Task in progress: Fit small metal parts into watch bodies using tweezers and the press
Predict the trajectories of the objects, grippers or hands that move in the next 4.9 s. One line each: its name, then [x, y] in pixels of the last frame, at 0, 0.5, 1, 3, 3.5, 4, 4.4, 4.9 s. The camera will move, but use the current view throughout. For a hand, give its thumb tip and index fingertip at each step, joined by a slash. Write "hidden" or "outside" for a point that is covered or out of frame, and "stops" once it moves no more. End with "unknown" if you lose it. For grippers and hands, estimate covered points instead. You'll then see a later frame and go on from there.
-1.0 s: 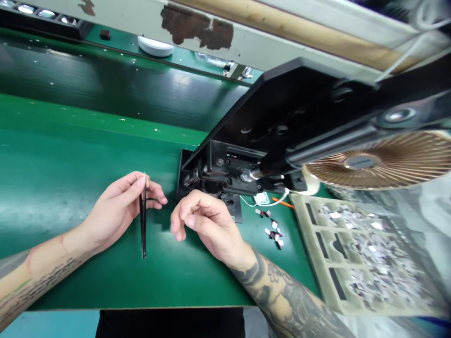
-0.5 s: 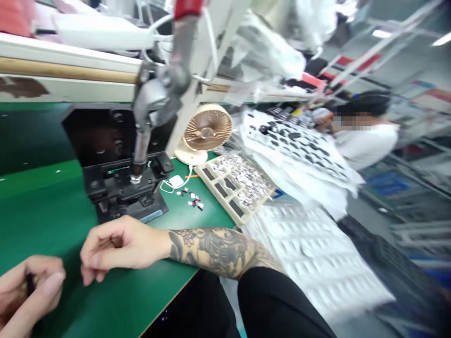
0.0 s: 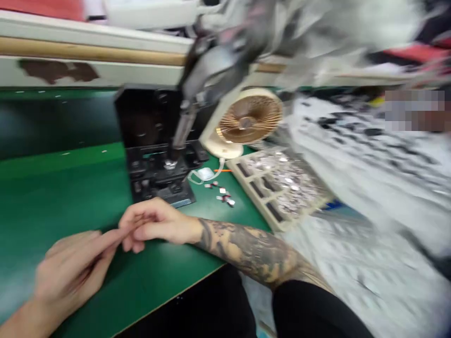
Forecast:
black tweezers: [93, 245] [92, 245] [83, 242] hidden hidden [71, 239] [78, 225] [70, 231]
right hand: [130, 239]/[121, 234] [138, 238]/[98, 229] [145, 243]/[95, 222] unknown

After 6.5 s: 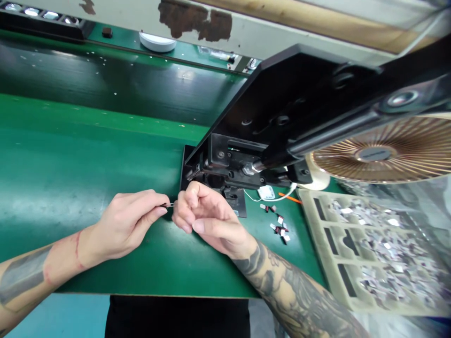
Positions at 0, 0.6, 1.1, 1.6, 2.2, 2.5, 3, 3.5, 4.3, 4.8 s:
black tweezers: [165, 206] [158, 208] [159, 208] [159, 208] [155, 215] [156, 220] [208, 282] [330, 303] [310, 266] [364, 323]
dark foam tray of watch bodies: [41, 17] [41, 17] [41, 17] outside [38, 90] [18, 150] [4, 207] [71, 183] stops
silver-rimmed watch body: hidden [27, 90] [27, 90] [27, 90] [59, 125] [92, 181] [90, 255] [178, 300] [185, 272] [275, 282]
silver-rimmed watch body: hidden hidden hidden hidden [91, 63] [78, 112] [83, 179] [197, 193] stops
left hand: [162, 206]/[169, 206] [160, 199]/[165, 206] [165, 194]/[173, 182] [7, 118]/[17, 105] [26, 132]/[38, 131] [64, 210]/[78, 195] [106, 254]/[97, 245] [147, 284]/[150, 258] [182, 265]/[184, 247] [283, 289]/[262, 249]
right hand: [193, 225]/[199, 209] [170, 219]/[170, 199] unknown

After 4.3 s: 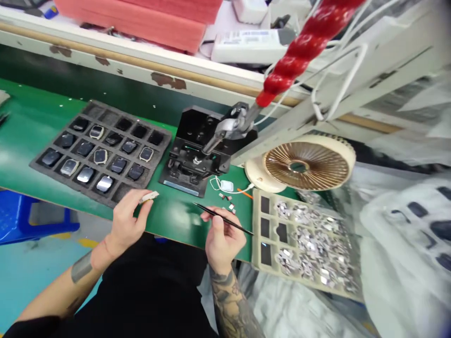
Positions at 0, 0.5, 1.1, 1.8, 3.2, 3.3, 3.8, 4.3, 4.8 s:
black tweezers: [224, 219] [229, 237] [236, 235] [241, 216] [208, 204] stops
silver-rimmed watch body: [149, 196] [196, 214] [192, 207] [200, 205] [205, 225] [203, 221] [204, 229] [209, 217] [175, 203]
white watch back cover: hidden hidden hidden hidden hidden hidden outside [293, 285] [186, 210]
left hand: [152, 201]/[155, 194] [199, 220]/[199, 205] [197, 210]/[194, 199] [198, 204]/[194, 196] [193, 220]/[189, 202] [191, 219]/[188, 199] [196, 226]/[190, 207] [201, 209]/[192, 201] [181, 202]/[178, 194]
right hand: [215, 216]/[217, 212] [215, 228]/[217, 225] [227, 229]/[228, 225] [238, 213]/[238, 208] outside/[313, 328] outside outside [261, 266]/[265, 258] [194, 210]/[189, 201]

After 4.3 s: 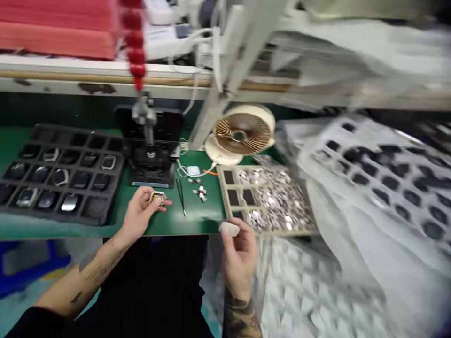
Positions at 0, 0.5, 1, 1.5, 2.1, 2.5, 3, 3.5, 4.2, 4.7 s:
silver-rimmed watch body: [157, 198] [133, 196] [139, 197] [139, 196] [134, 196] [147, 170] [149, 169] [148, 162] stops
white watch back cover: [229, 229] [141, 199] [143, 196] [140, 194] [135, 194] [147, 169] [149, 168] [148, 161] stops
red-handled press lever: [134, 39] [134, 39] [134, 39] [134, 39] [134, 39] [136, 53] [127, 81] [141, 152] [136, 152] [137, 170]
left hand: [162, 196]/[157, 193] [144, 196]/[143, 190] [149, 200]/[152, 190] [146, 201]/[149, 191] [142, 198]/[144, 188] [150, 173]/[153, 172] [148, 175]/[155, 169] [122, 223]/[128, 211] [136, 167]/[134, 148] [133, 170]/[133, 153]
right hand: [227, 230]/[230, 221] [157, 199]/[149, 192] [156, 204]/[149, 195] [155, 200]/[153, 192] [164, 169]/[165, 159] [108, 99]/[116, 65] [121, 18]/[111, 53] [106, 165]/[135, 158] [102, 146]/[137, 165] [118, 170]/[130, 167]

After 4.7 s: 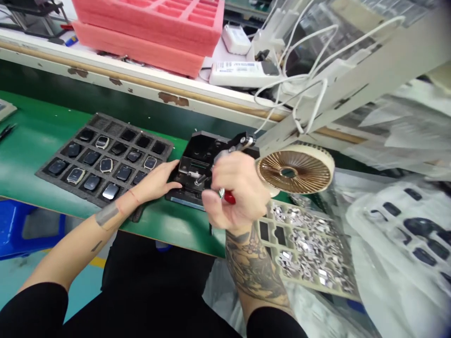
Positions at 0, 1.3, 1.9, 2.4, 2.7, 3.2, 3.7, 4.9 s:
black tweezers: [210, 228] [253, 245] [221, 228] [228, 234] [223, 225] [275, 185] [215, 216] [211, 216]
silver-rimmed watch body: [150, 162] [182, 206] [192, 217] [192, 215] [193, 215] [193, 215] [195, 220] [194, 221]
red-handled press lever: [229, 194] [233, 183] stops
left hand: [176, 178]/[180, 161] [182, 201]/[181, 195] [195, 219]/[197, 210] [195, 217]/[195, 207] [193, 211]/[193, 204] [194, 216]/[193, 207] [198, 223]/[194, 208] [196, 225]/[190, 214]
right hand: [216, 191]/[219, 189] [242, 239]/[241, 233] [209, 225]/[206, 220] [219, 229]/[218, 224] [217, 223]/[214, 220] [274, 187]/[269, 183] [207, 237]/[215, 220] [300, 276]/[291, 268]

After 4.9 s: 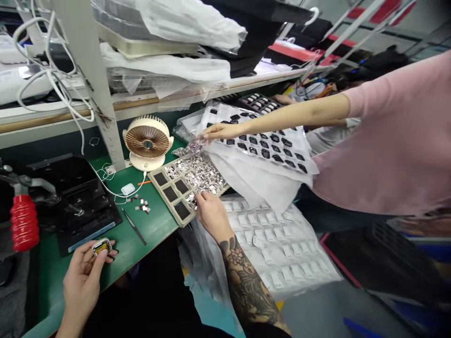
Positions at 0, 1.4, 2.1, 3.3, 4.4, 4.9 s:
silver-rimmed watch body: [102, 248] [115, 246] [114, 246] [95, 244] [134, 274] [94, 269]
white watch back cover: hidden hidden hidden [234, 222] [122, 250] [97, 252]
left hand: [107, 249]/[100, 243] [122, 244]/[124, 243] [122, 244]/[124, 244] [107, 242]/[91, 232] [136, 289]/[137, 264] [99, 279]/[97, 257]
right hand: [200, 203]/[196, 203] [122, 230]/[121, 231] [117, 237]/[113, 239] [232, 228]/[230, 219] [122, 245]/[115, 244] [96, 264]/[89, 253]

